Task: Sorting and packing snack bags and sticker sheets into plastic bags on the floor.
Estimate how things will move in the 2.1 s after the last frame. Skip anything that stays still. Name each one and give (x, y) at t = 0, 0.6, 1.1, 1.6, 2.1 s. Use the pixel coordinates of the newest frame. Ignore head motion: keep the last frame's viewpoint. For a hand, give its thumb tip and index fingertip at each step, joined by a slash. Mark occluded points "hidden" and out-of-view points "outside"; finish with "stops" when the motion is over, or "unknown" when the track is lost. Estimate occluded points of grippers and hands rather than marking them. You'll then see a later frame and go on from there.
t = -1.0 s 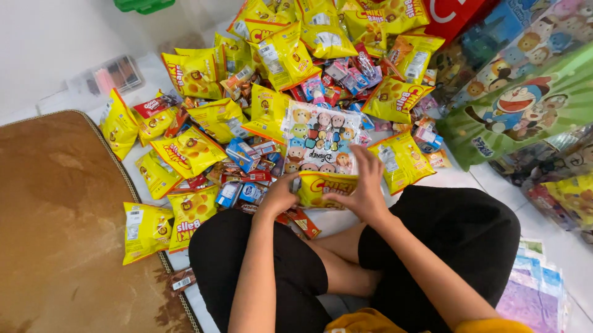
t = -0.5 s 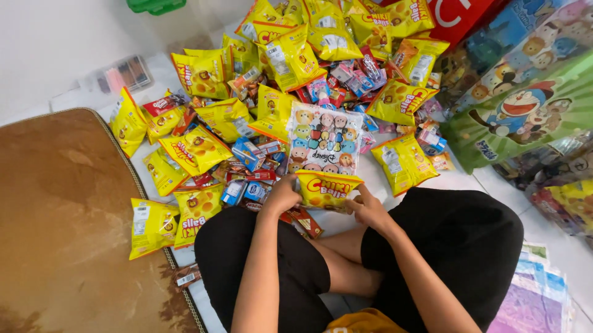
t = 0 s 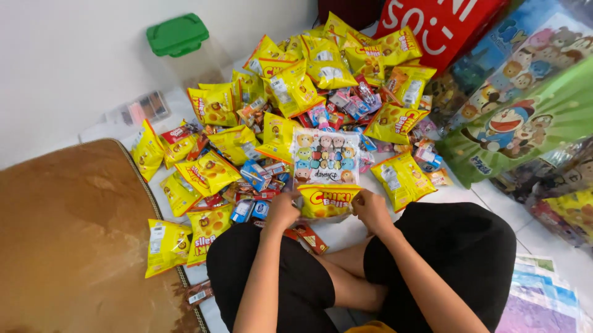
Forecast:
Disney Tsum Tsum printed plastic bag: (325, 166) (327, 169) (342, 139) (391, 130) (418, 91)
yellow Chiki Balls snack bag: (327, 201) (331, 154) hidden hidden hidden
left hand: (296, 216)/(302, 197) (290, 162)/(303, 137) (293, 119)/(314, 90) (342, 66)/(365, 19) (242, 28)/(258, 3)
right hand: (354, 203)/(354, 204) (374, 145)/(371, 144) (401, 100)/(396, 102) (485, 98)/(493, 41) (439, 138)/(442, 130)

